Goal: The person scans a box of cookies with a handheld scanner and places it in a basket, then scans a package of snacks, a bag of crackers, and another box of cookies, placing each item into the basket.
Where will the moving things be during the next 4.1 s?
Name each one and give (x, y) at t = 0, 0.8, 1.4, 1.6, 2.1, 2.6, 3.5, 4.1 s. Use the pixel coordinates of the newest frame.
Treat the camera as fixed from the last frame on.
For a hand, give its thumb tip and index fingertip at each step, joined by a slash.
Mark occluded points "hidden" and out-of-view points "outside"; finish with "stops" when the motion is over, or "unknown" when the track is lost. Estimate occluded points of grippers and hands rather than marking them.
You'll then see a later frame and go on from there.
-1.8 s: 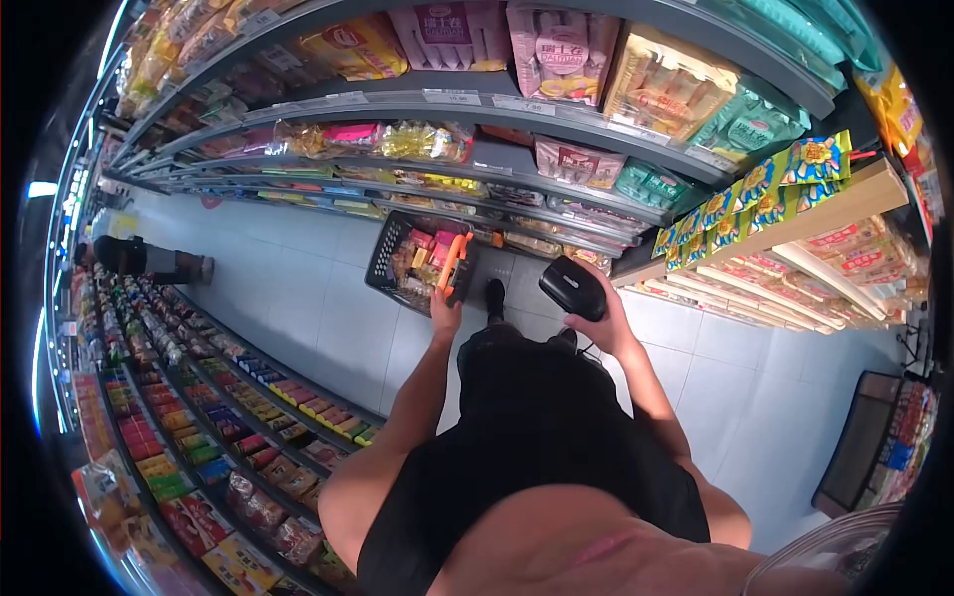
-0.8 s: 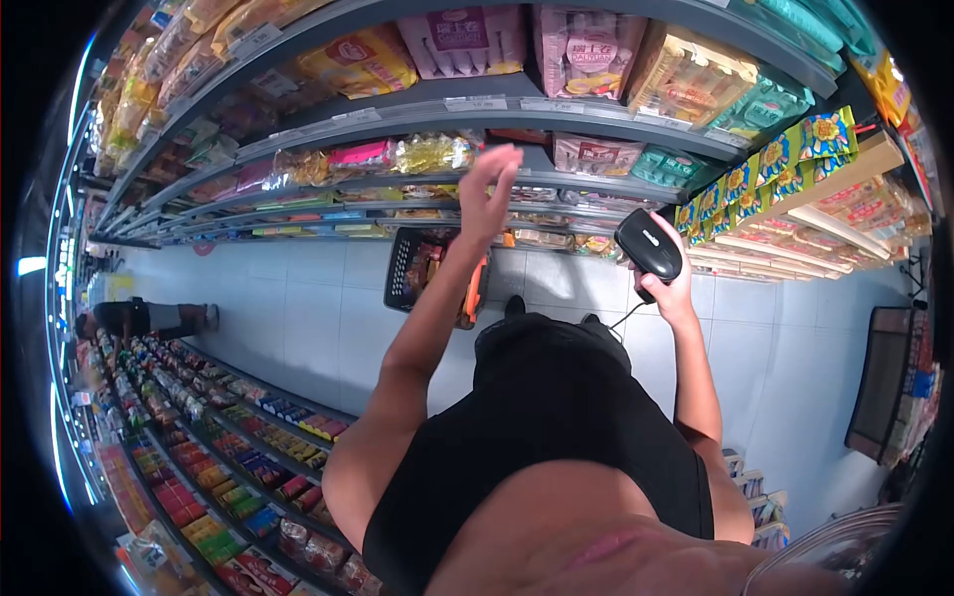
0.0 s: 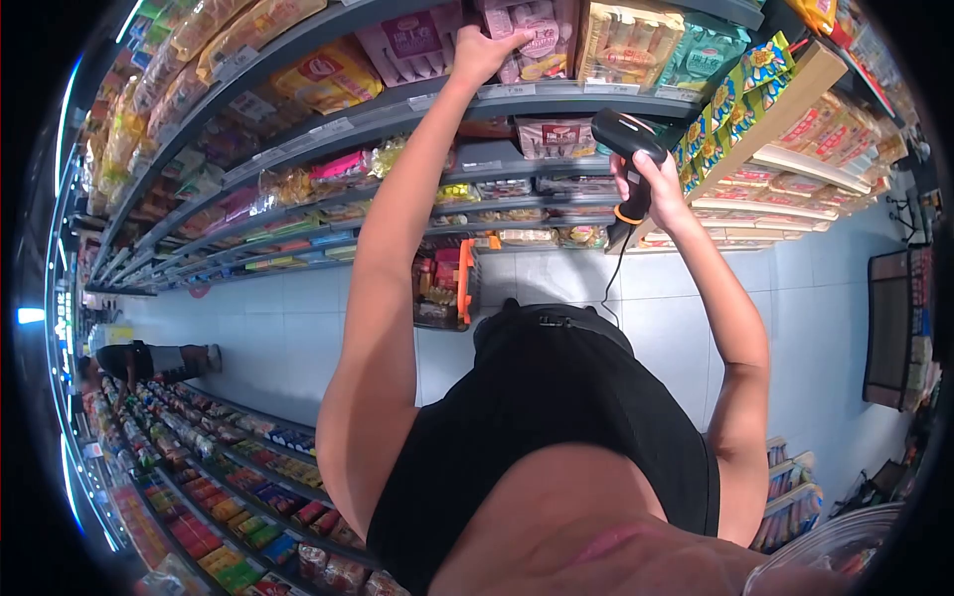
black handheld barcode scanner: (629, 142) (598, 226) (560, 242) (557, 252) (563, 252) (558, 262) (538, 289) (544, 272)
pink Swiss roll snack package: (529, 36) (480, 180) (470, 214) (474, 218) (462, 217) (461, 252) (462, 242) (443, 217)
left hand: (533, 39)/(499, 36) (467, 176)/(457, 163) (436, 214)/(457, 193) (442, 216)/(465, 196) (423, 220)/(437, 205) (422, 236)/(445, 217) (420, 228)/(439, 213) (405, 237)/(423, 220)
right hand: (633, 151)/(618, 119) (602, 264)/(594, 196) (569, 266)/(551, 217) (562, 281)/(552, 224) (565, 282)/(559, 227) (565, 291)/(550, 234) (549, 330)/(524, 261) (552, 307)/(533, 246)

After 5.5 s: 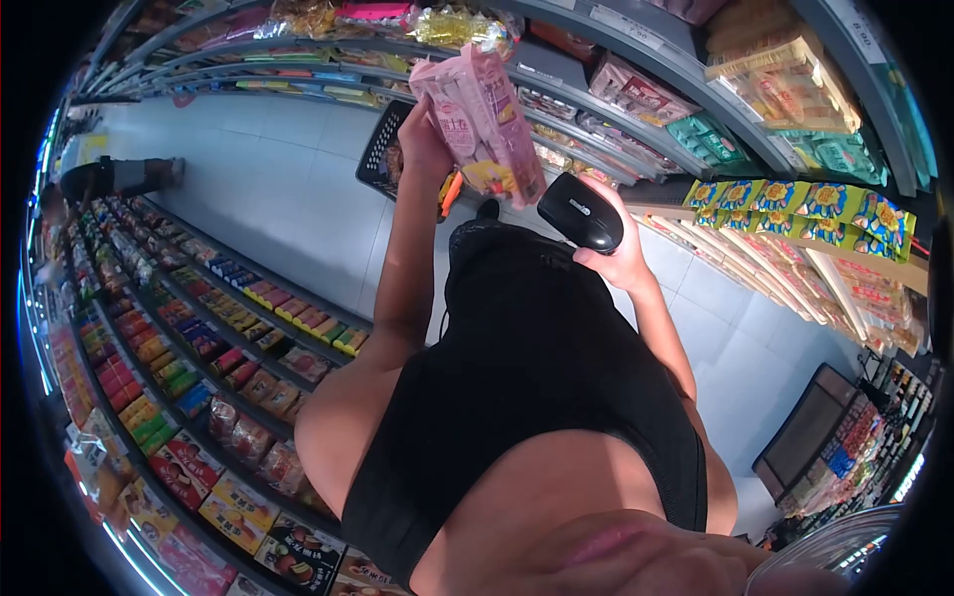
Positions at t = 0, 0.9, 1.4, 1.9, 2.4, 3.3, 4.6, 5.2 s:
black handheld barcode scanner: (580, 213) (622, 180) (656, 235) (656, 259) (640, 250) (610, 239) (467, 153) (424, 122)
black shopping basket with orange handle: (394, 156) (394, 156) (394, 156) (394, 156) (394, 156) (422, 159) (397, 147) (371, 146)
pink Swiss roll snack package: (480, 127) (512, 1) outside outside outside stops
left hand: (424, 94)/(449, 81) (437, 9)/outside outside outside (634, 16)/outside (457, 221)/(439, 201) (486, 217)/(451, 185) (467, 199)/(433, 165)
right hand: (569, 257)/(583, 178) (606, 220)/(626, 148) (643, 258)/(671, 204) (640, 283)/(665, 233) (623, 279)/(648, 224) (596, 274)/(615, 215) (455, 185)/(473, 128) (416, 150)/(430, 105)

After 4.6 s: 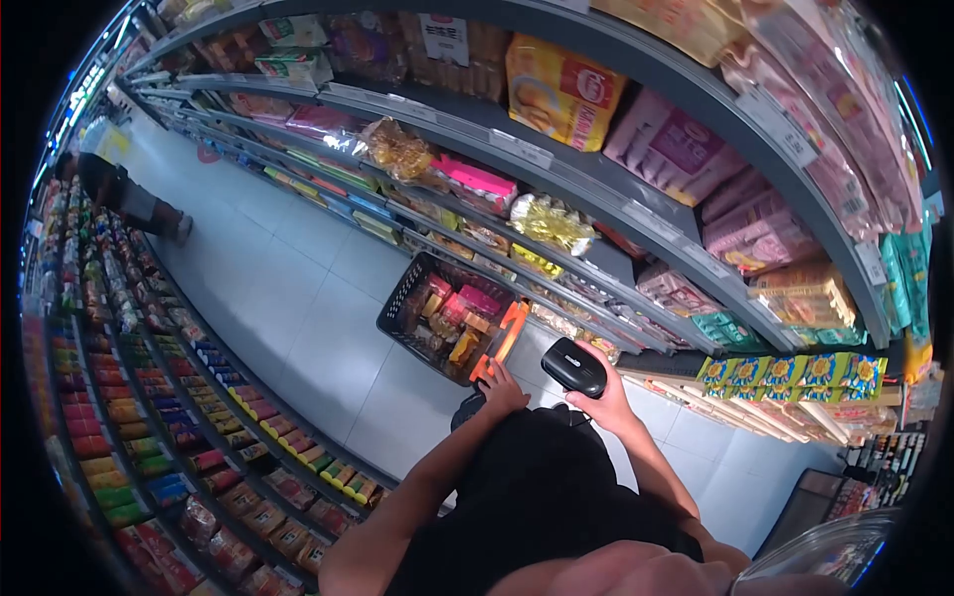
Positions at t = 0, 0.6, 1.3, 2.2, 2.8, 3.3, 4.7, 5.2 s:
black handheld barcode scanner: (574, 368) (534, 330) (534, 286) (340, 264) (277, 201) (255, 165) hidden (282, 135)
black shopping basket with orange handle: (450, 316) (423, 308) (381, 305) (305, 306) (288, 291) (256, 274) (272, 244) (253, 227)
left hand: (529, 396)/(497, 362) (513, 379)/(483, 341) (446, 350)/(411, 327) (355, 325)/(341, 310) (315, 327)/(317, 327) (285, 281)/(281, 276) (309, 243)/(307, 255) (247, 94)/(248, 86)
right hand: (564, 398)/(578, 344) (529, 359)/(536, 310) (536, 320)/(526, 265) (334, 291)/(345, 247) (271, 218)/(278, 193) (247, 178)/(258, 157) unknown

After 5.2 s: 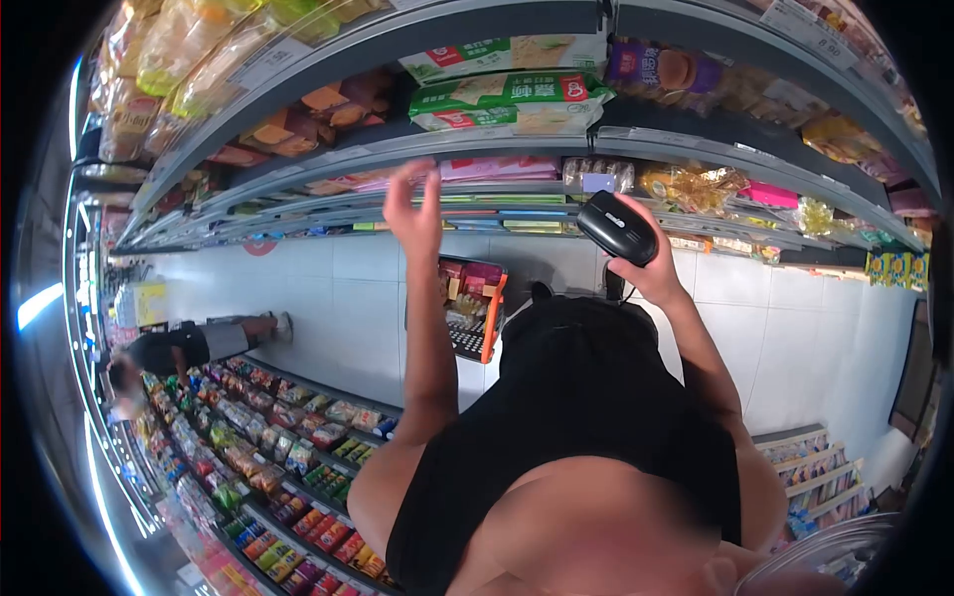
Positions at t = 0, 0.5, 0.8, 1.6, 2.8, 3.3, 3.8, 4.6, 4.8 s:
black handheld barcode scanner: (617, 229) (634, 246) (637, 248) (627, 242) (574, 262) (585, 254) (577, 269) (550, 290) (541, 294)
green and white cracker package: (507, 101) (508, 104) (507, 105) (471, 127) (474, 165) (490, 210) (481, 273) (491, 267) (484, 279)
left hand: (436, 174)/(425, 162) (459, 120)/(417, 85) (449, 121)/(417, 88) (399, 160)/(362, 135) (445, 242)/(442, 219) (425, 231)/(458, 203) (523, 214)/(542, 244) (545, 224)/(567, 242) (533, 234)/(553, 247)
right hand: (607, 267)/(616, 197) (626, 284)/(633, 211) (627, 286)/(636, 214) (618, 278)/(626, 208) (577, 298)/(565, 223) (591, 289)/(579, 216) (582, 305)/(571, 233) (556, 338)/(539, 261) (552, 342)/(528, 265)

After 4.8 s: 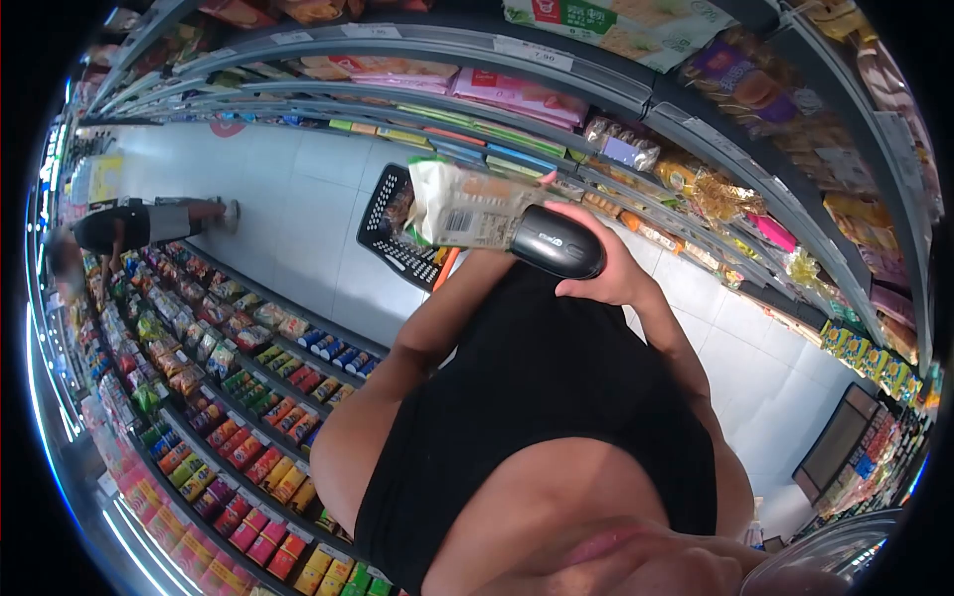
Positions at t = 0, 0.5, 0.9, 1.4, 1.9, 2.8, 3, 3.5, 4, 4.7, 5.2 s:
black handheld barcode scanner: (556, 243) (550, 247) (584, 242) (595, 248) (608, 251) (635, 257) (635, 260) (547, 251) (382, 249) (322, 205) (287, 114)
black shopping basket with orange handle: (401, 229) (401, 229) (401, 229) (401, 229) (401, 229) (431, 227) (432, 229) (416, 231) (382, 232) (340, 214) (310, 189)
green and white cracker package: (470, 207) (475, 200) (457, 190) (566, 30) (584, 41) stops
left hand: (541, 177)/(558, 197) (515, 183)/(538, 194) (436, 142)/(486, 152) (443, 12)/outside (518, 3)/outside (460, 258)/(455, 255) (465, 256)/(460, 253) (470, 253)/(459, 258) (448, 248)/(448, 249) (394, 234)/(394, 237) (345, 224)/(348, 227)
right hand: (556, 297)/(549, 207) (548, 298)/(541, 209) (576, 289)/(578, 205) (584, 293)/(593, 212) (593, 293)/(607, 215) (626, 297)/(632, 225) (631, 300)/(630, 230) (550, 289)/(534, 224) (391, 286)/(376, 228) (324, 231)/(318, 190) (284, 134)/(287, 102)

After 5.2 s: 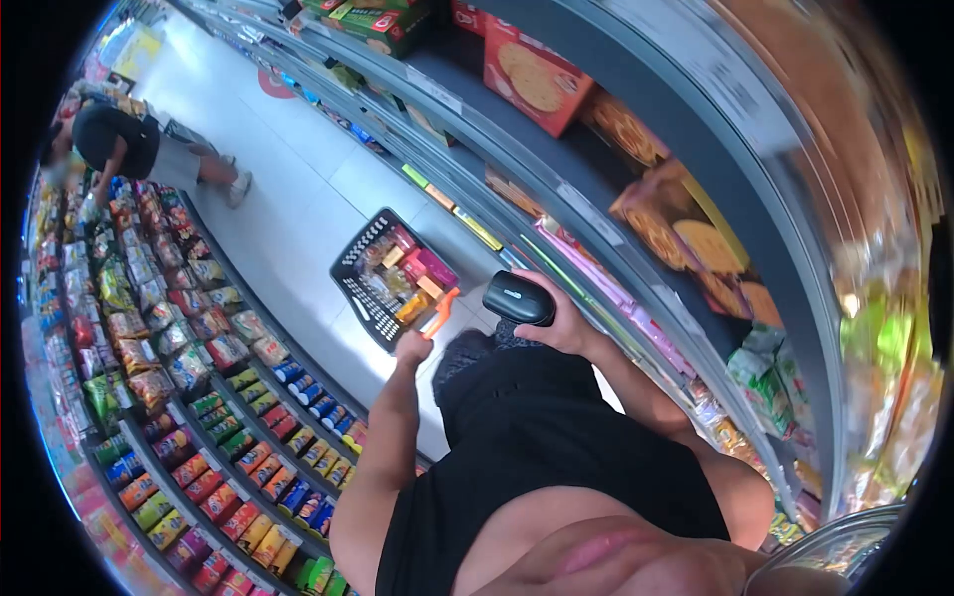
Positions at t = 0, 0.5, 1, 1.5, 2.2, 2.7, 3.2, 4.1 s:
black handheld barcode scanner: (519, 299) (396, 221) (273, 184) (254, 108) (218, 65) (184, 71) (195, 43) (175, 38)
black shopping basket with orange handle: (395, 279) (351, 245) (308, 212) (280, 174) (245, 138) (227, 121) (219, 100) (198, 89)
left hand: (426, 340)/(422, 339) (385, 300)/(385, 299) (339, 253)/(339, 256) (298, 205)/(298, 207) (254, 163)/(256, 167) (237, 141)/(239, 145) (221, 117)/(221, 122) (206, 95)/(208, 98)
right hand: (515, 336)/(515, 271) (389, 252)/(401, 198) (263, 214)/(281, 163) (243, 128)/(262, 95) (206, 76)/(229, 56) (173, 84)/(192, 63) (187, 53)/(201, 37) (167, 45)/(180, 33)

